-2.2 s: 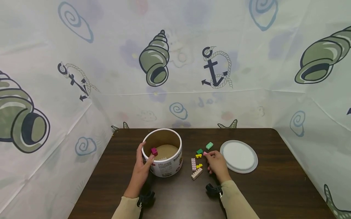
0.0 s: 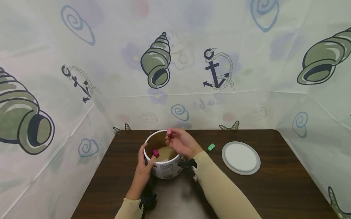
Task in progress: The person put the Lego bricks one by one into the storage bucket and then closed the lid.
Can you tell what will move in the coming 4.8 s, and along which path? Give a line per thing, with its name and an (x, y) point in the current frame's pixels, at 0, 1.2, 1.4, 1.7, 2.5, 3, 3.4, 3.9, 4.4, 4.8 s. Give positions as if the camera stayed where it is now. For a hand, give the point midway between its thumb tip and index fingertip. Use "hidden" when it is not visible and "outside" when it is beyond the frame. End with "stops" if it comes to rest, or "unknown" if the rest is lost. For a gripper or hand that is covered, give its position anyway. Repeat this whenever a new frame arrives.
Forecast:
small pink Lego brick: (169, 132) (162, 155) stops
right hand: (166, 130) (164, 132) (164, 131) (164, 132) (198, 146) (204, 148) (204, 149) (202, 150) stops

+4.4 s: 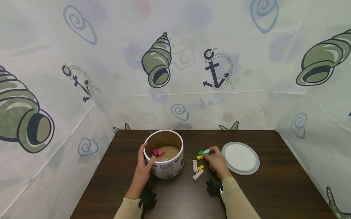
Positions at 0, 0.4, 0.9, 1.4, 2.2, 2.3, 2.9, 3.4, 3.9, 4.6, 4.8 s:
mint green Lego brick: (207, 151) (207, 151) (208, 151) (209, 151) (195, 134) (190, 131) (167, 132) (166, 133) (158, 147) (159, 156) (159, 156)
right hand: (201, 152) (202, 151) (203, 149) (205, 146) (191, 129) (185, 127) (163, 129) (159, 129) (157, 129) (158, 130) (165, 129)

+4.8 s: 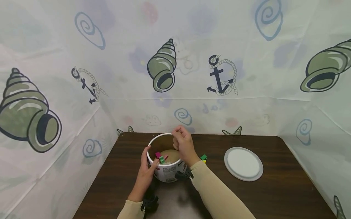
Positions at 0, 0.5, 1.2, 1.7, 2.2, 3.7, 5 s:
long beige Lego brick: (200, 181) (200, 181) (200, 181) (200, 181) (202, 178) (206, 159) (192, 141)
right hand: (169, 133) (186, 142) (202, 158) (199, 171) (197, 176) (204, 160) (192, 138)

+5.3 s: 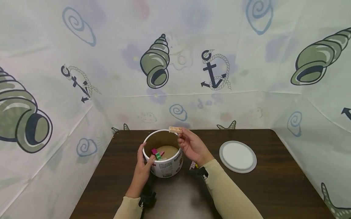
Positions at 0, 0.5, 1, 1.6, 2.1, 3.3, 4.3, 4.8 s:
long beige Lego brick: (175, 130) (166, 129) (164, 132) (171, 156) stops
right hand: (176, 129) (166, 129) (165, 130) (167, 131) (179, 132) (203, 157) (194, 162) (193, 165)

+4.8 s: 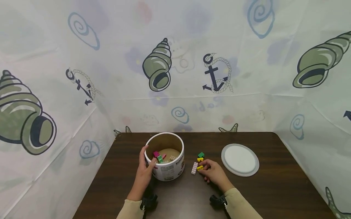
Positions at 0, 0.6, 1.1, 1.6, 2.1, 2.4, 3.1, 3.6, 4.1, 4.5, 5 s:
yellow Lego brick: (200, 167) (200, 167) (200, 164) (201, 163) (195, 148) (184, 139) (171, 140) (168, 161) stops
right hand: (194, 168) (195, 168) (197, 164) (198, 161) (193, 146) (182, 137) (167, 138) (169, 138) (169, 139) (174, 142) (195, 149)

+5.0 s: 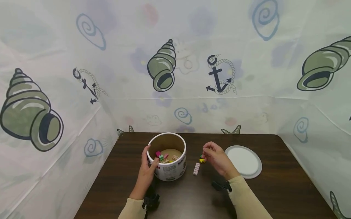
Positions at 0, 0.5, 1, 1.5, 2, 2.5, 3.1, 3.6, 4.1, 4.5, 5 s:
yellow Lego brick: (202, 161) (202, 161) (203, 160) (203, 161) (204, 163) (204, 163) (207, 159) (206, 160) (201, 145) (182, 136) (174, 139)
right hand: (198, 149) (202, 158) (199, 160) (199, 161) (199, 163) (200, 162) (204, 159) (203, 156) (198, 143) (180, 134) (172, 135)

